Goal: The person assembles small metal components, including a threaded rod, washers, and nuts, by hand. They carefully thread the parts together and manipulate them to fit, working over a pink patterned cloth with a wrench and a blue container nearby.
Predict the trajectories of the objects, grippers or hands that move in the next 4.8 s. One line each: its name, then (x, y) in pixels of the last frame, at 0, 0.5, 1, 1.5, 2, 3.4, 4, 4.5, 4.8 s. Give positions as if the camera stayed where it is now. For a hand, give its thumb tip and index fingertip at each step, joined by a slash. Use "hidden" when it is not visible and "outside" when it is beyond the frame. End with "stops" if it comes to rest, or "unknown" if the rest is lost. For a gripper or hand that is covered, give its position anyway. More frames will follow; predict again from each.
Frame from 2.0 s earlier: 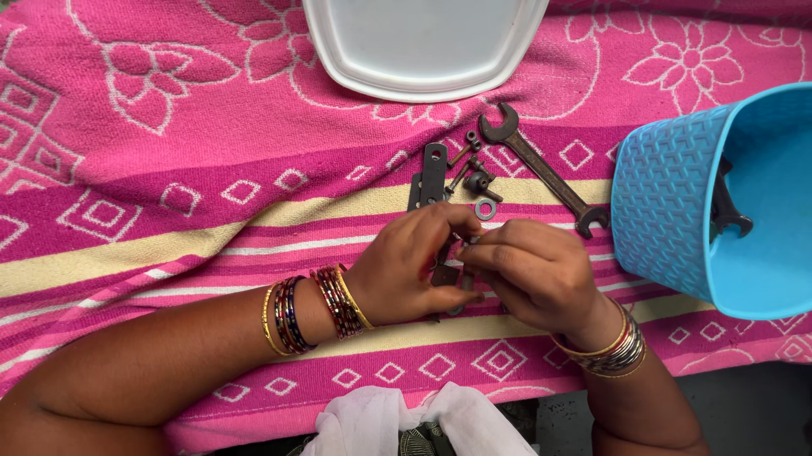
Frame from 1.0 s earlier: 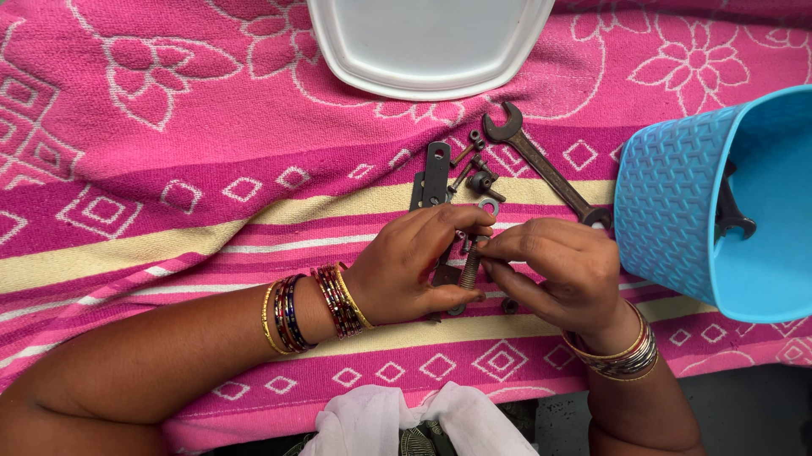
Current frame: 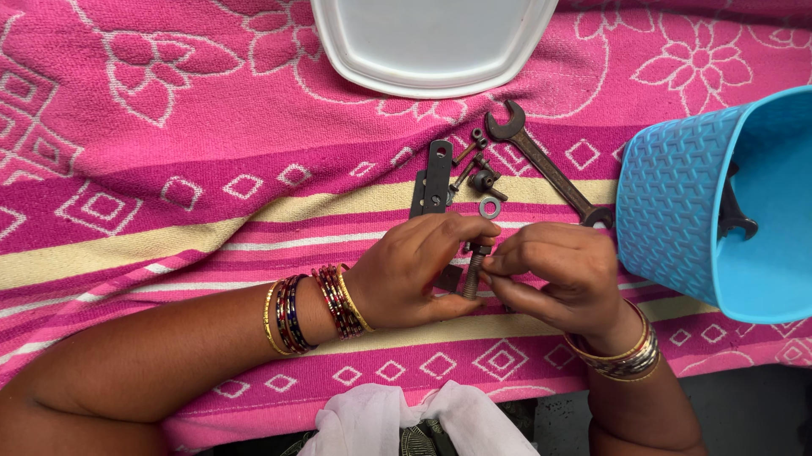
large threaded bolt: (475, 270) (474, 261) (472, 260) (474, 263) (472, 262) (472, 261) (470, 263) (468, 254) (465, 256)
left hand: (479, 308)/(490, 230) (478, 303)/(478, 218) (479, 303)/(478, 215) (477, 304)/(476, 219) (477, 302)/(477, 219) (478, 305)/(485, 205) (477, 299)/(489, 200) (466, 285)/(488, 184) (470, 286)/(495, 182)
right hand: (490, 277)/(497, 269) (503, 272)/(497, 256) (503, 277)/(506, 266) (495, 274)/(494, 256) (497, 275)/(496, 258) (497, 272)/(498, 262) (492, 263)/(495, 253) (484, 292)/(479, 278) (493, 261)/(497, 247)

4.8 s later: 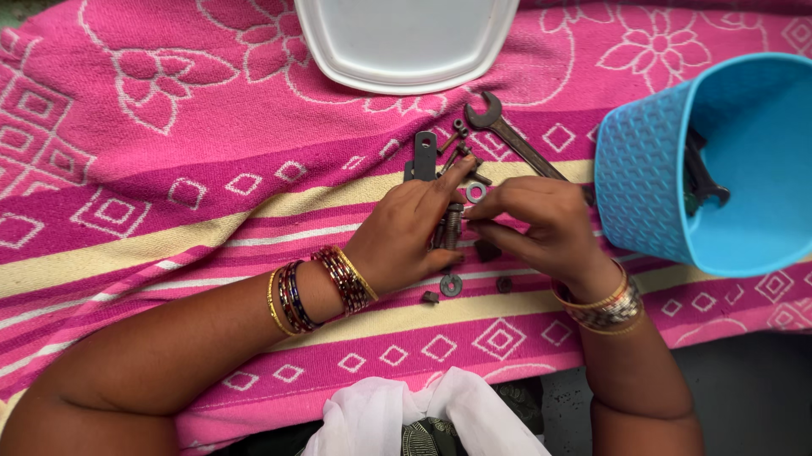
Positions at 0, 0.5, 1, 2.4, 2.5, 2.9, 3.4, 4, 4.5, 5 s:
large threaded bolt: (452, 228) (453, 240) (463, 231) (479, 251) stops
left hand: (460, 259)/(470, 156) (457, 274)/(479, 197) (459, 258)/(474, 200) (465, 279)/(490, 214) (465, 281)/(489, 216) (467, 285)/(493, 219) (471, 282)/(493, 219) (471, 281)/(492, 216) (471, 286)/(492, 222) (468, 286)/(494, 225)
right hand: (476, 230)/(478, 216) (487, 224)/(482, 213) (524, 174)/(526, 164) (502, 265)/(509, 257) (501, 262)/(506, 256) (499, 265)/(502, 257) (490, 269)/(494, 259) (502, 262)/(507, 255) (498, 262)/(501, 256) (489, 261)/(499, 253)

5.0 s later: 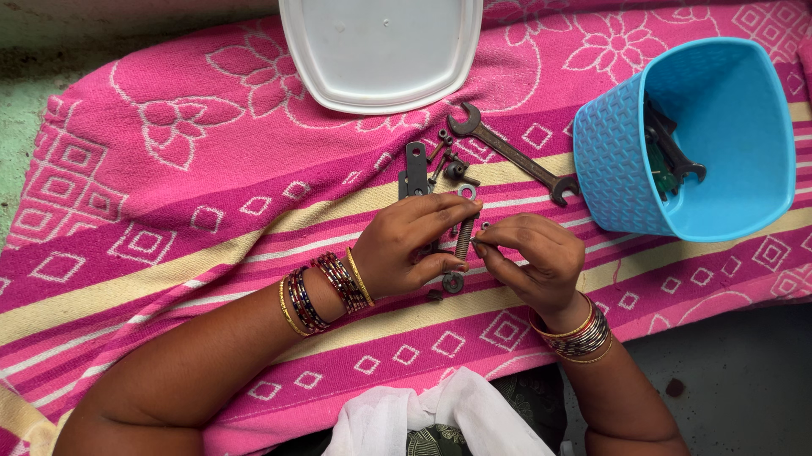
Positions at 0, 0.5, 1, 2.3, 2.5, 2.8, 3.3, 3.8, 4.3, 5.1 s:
right hand: (477, 243)/(483, 233) (470, 247)/(472, 233) (491, 242)/(494, 237) (482, 248)/(486, 239) (473, 250)/(480, 241) (461, 267)/(459, 250) (486, 237)/(480, 233) (482, 242)/(477, 240) (487, 251)/(492, 235) (478, 252)/(479, 241)

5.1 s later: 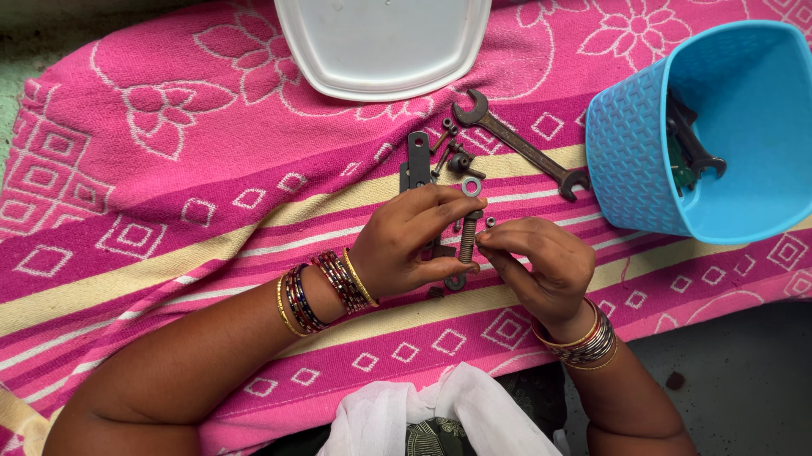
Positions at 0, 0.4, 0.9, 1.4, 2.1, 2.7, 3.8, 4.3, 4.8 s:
left hand: (469, 273)/(480, 203) (470, 272)/(480, 204) (459, 245)/(475, 203) (470, 255)/(474, 194) (464, 262)/(474, 192) (463, 265)/(477, 201) (469, 274)/(473, 204) (463, 272)/(473, 207) (463, 269)/(476, 212)
right hand: (485, 248)/(487, 237) (484, 248)/(484, 238) (467, 256)/(460, 242) (499, 233)/(507, 224) (484, 239)/(491, 231) (481, 239)/(488, 233) (488, 238)/(496, 233) (484, 242)/(491, 235) (475, 249)/(481, 241)

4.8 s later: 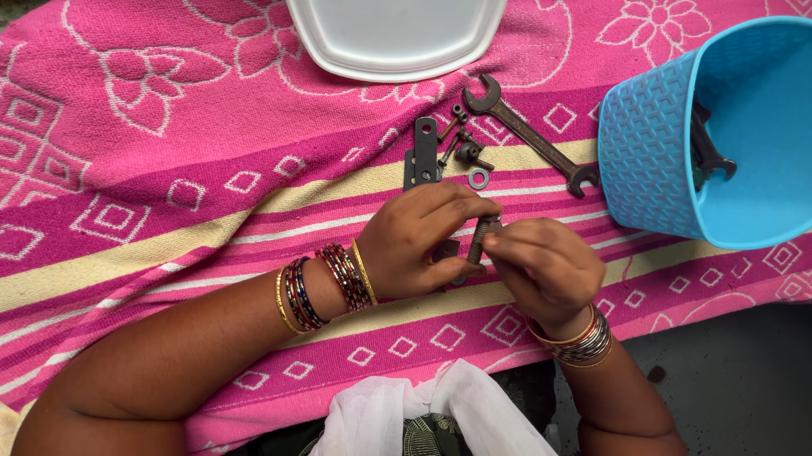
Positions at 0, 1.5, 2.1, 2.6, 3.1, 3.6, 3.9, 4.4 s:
left hand: (474, 268)/(493, 208) (478, 276)/(493, 212) (480, 290)/(495, 216) (478, 293)/(491, 216) (478, 287)/(490, 222) stops
right hand: (487, 247)/(496, 240) (514, 232)/(530, 228) (498, 244)/(511, 237) (494, 252)/(505, 242) (489, 259)/(494, 245) (496, 257)/(504, 250) (495, 258)/(501, 252) (485, 251)/(494, 240)

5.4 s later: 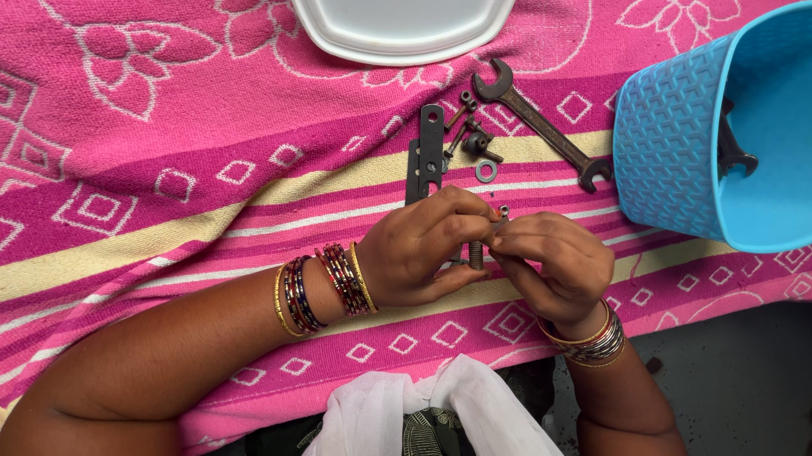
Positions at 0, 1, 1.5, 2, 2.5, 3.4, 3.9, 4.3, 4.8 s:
large threaded bolt: (476, 251) (485, 249) (487, 233) (488, 243) (481, 242) (485, 236) (483, 243) (480, 246) (481, 249)
small dark metal ring washer: hidden (494, 242) (521, 237) (505, 235) (503, 233) (500, 229) hidden hidden hidden
left hand: (483, 276)/(492, 230) (491, 279)/(506, 213) (488, 282)/(502, 196) (486, 290)/(502, 208) (484, 281)/(499, 207) (483, 274)/(500, 201) (490, 279)/(505, 205) (490, 280)/(510, 206) (489, 283)/(508, 213)
right hand: (496, 250)/(503, 239) (495, 249)/(488, 235) (526, 241)/(539, 220) (504, 250)/(518, 239) (502, 244)/(506, 239) (502, 242)/(515, 237) (501, 244)/(514, 238) stops

